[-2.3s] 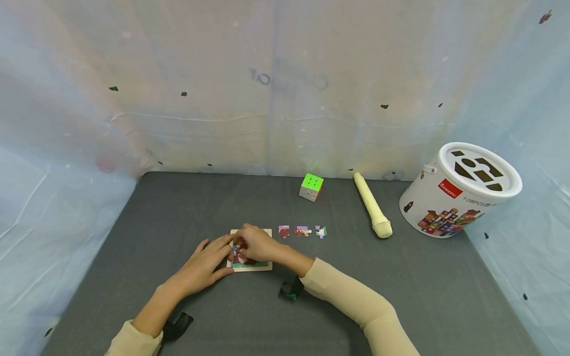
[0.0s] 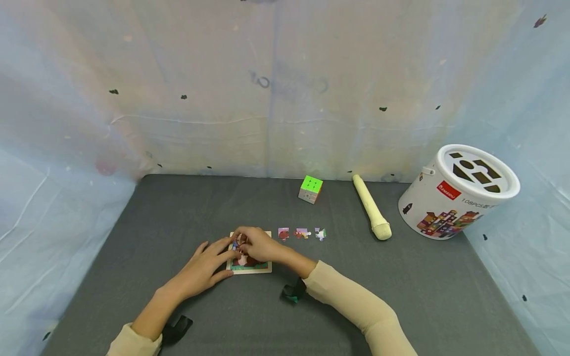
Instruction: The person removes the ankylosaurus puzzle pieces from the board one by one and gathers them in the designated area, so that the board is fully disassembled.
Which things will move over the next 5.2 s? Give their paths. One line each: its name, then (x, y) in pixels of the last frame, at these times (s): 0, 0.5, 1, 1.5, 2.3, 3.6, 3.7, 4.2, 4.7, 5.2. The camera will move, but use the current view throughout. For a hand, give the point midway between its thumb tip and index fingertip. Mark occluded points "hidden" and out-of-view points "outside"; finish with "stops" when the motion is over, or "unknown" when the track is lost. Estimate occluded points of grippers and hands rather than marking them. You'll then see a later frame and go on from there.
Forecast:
blue, pink and brown puzzle edge piece: (238, 243) (250, 238) (267, 238) (279, 238) (285, 249) stops
right hand: (231, 244) (241, 236) (258, 235) (269, 239) (275, 251) stops

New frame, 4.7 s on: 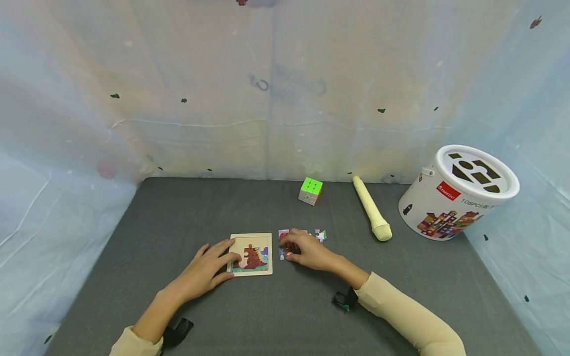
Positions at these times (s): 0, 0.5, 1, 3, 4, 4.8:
right hand: (278, 254) (279, 255) (265, 248) (242, 256) (243, 254) (246, 251)

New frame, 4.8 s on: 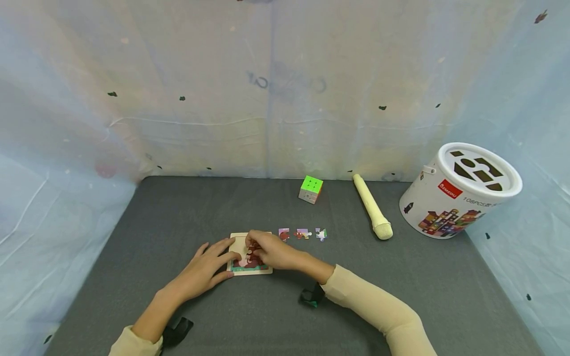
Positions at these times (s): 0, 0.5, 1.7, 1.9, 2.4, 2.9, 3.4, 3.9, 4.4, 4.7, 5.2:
reddish-brown puzzle piece: (253, 249) (262, 247) (302, 247) stops
right hand: (246, 251) (255, 247) (293, 249) (293, 252) (293, 253) (293, 254) (293, 255) (294, 254) (272, 249) (259, 253) (257, 256)

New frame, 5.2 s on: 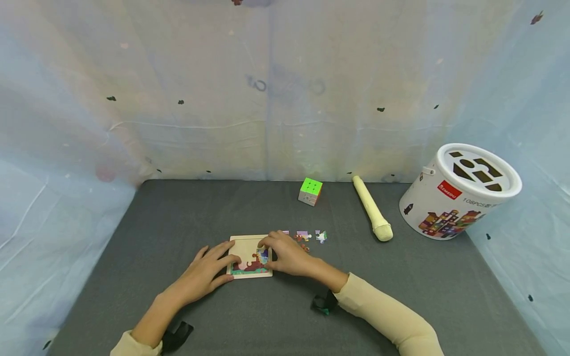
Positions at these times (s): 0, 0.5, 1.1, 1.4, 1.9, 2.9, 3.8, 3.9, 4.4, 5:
purple and blue puzzle piece with brown tab: (263, 255) (263, 255) (264, 255) (264, 254) (269, 244) (321, 250) stops
right hand: (257, 259) (256, 259) (256, 263) (255, 264) (266, 245) (315, 249) (315, 253) stops

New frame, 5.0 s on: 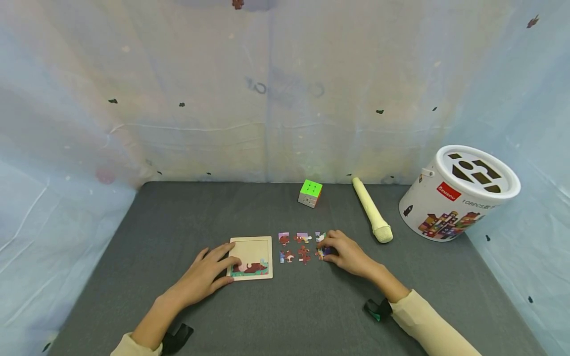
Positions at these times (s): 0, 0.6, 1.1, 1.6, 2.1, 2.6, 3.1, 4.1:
right hand: (316, 255) (316, 256) (315, 255) (279, 256) (236, 267) (230, 271) stops

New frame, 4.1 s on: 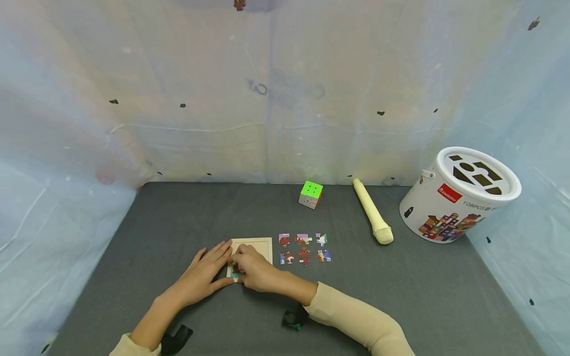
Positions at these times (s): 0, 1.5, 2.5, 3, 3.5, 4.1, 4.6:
green and pink puzzle corner piece: (237, 271) (278, 264) (290, 273) (289, 274) stops
right hand: (228, 274) (270, 261) (282, 278) stops

